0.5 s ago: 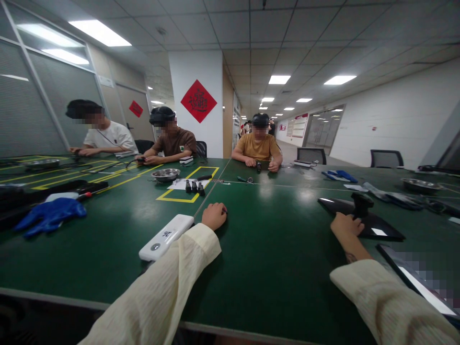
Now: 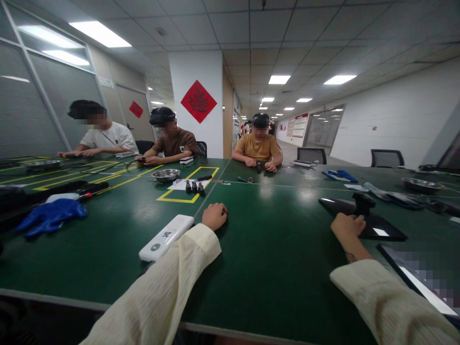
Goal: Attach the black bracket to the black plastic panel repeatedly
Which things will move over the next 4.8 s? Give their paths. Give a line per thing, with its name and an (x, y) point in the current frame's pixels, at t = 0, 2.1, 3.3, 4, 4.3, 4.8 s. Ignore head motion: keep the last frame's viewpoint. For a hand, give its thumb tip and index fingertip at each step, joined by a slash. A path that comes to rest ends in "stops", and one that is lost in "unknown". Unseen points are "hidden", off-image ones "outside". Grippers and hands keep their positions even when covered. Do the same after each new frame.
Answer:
black mounting bracket: (363, 203) (366, 200) (236, 219) (227, 231) stops
left hand: (223, 214)/(225, 213) (224, 214)/(226, 212) (220, 201)/(219, 207) stops

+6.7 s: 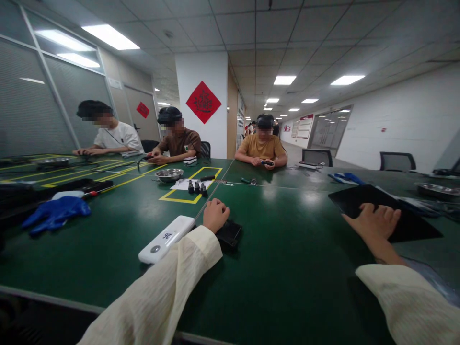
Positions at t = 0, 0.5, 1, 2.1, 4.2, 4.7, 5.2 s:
glossy black plastic panel: (382, 213) (309, 189) (285, 219) (283, 229) stops
right hand: (345, 214)/(364, 209) (289, 206)/(295, 189) (267, 227)/(280, 215) (291, 209)/(301, 201) (340, 211)/(341, 213) (339, 205)/(345, 199) (253, 255)/(243, 231)

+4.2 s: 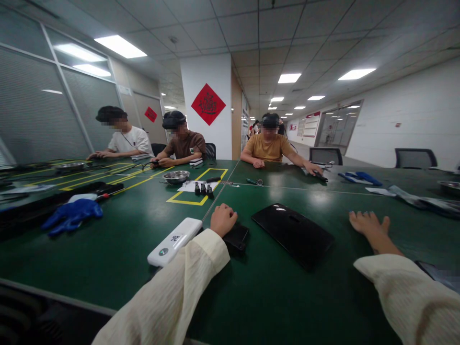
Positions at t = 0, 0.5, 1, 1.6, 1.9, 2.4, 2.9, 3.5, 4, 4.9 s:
black mounting bracket: (236, 237) (236, 237) (236, 237) (236, 237) (235, 239) (252, 215) (295, 201) (294, 208) stops
left hand: (235, 213)/(233, 218) (236, 213)/(233, 218) (235, 214)/(233, 215) (235, 214)/(234, 215) (230, 208)/(230, 211) (218, 204)/(224, 205) (223, 205)/(228, 207) (229, 206)/(233, 209) stops
right hand: (353, 213)/(354, 215) (352, 206)/(359, 200) (262, 259)/(251, 234) (263, 260)/(250, 239) (236, 265)/(233, 236) (265, 212)/(259, 211) (307, 198)/(307, 193) (303, 205)/(299, 202) (291, 211)/(294, 195) (294, 202)/(292, 200)

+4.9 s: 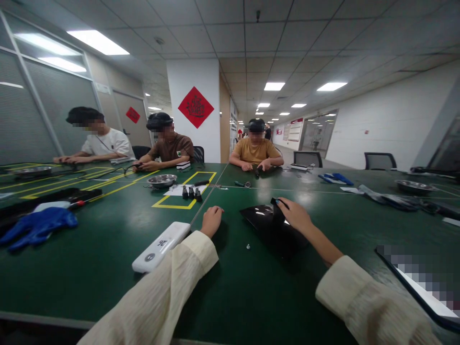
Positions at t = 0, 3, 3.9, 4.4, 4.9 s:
glossy black plastic panel: (276, 229) (265, 220) (264, 220) (263, 221) (257, 223)
small silver screw: (248, 246) (245, 219) (249, 221) hidden hidden
left hand: (219, 210)/(224, 214) (244, 223)/(243, 219) (249, 223)/(244, 222) (241, 213)/(239, 229) (239, 211)/(238, 227)
right hand: (278, 202)/(277, 201) (271, 216)/(264, 218) unknown

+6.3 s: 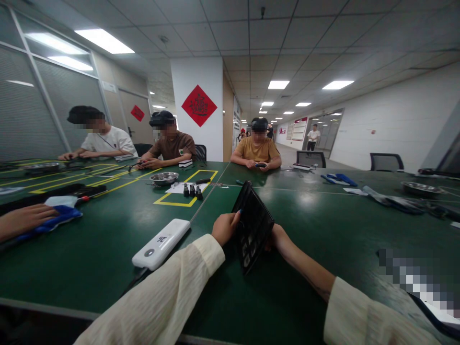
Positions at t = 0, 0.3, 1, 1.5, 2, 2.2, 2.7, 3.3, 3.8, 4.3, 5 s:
left hand: (241, 212)/(237, 229) (241, 214)/(237, 228) (241, 212)/(234, 228) (241, 214)/(237, 228) (241, 214)/(237, 229) (242, 215)/(238, 230) (241, 219)/(238, 228) (243, 221)/(244, 225) (243, 220)/(243, 224) (242, 221)/(243, 220) (243, 220)/(243, 224)

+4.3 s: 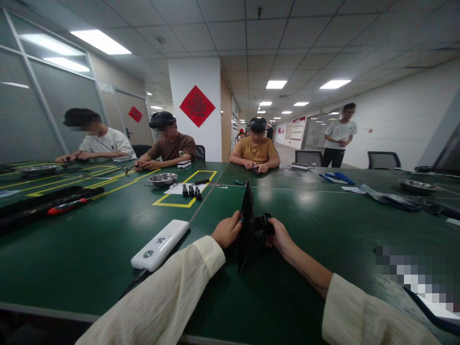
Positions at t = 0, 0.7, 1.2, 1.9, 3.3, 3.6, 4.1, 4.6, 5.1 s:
left hand: (241, 221)/(242, 219) (242, 220)/(242, 224) (242, 220)/(242, 220) (243, 220)/(242, 223) (243, 218)/(242, 229) (243, 220)/(243, 225) stops

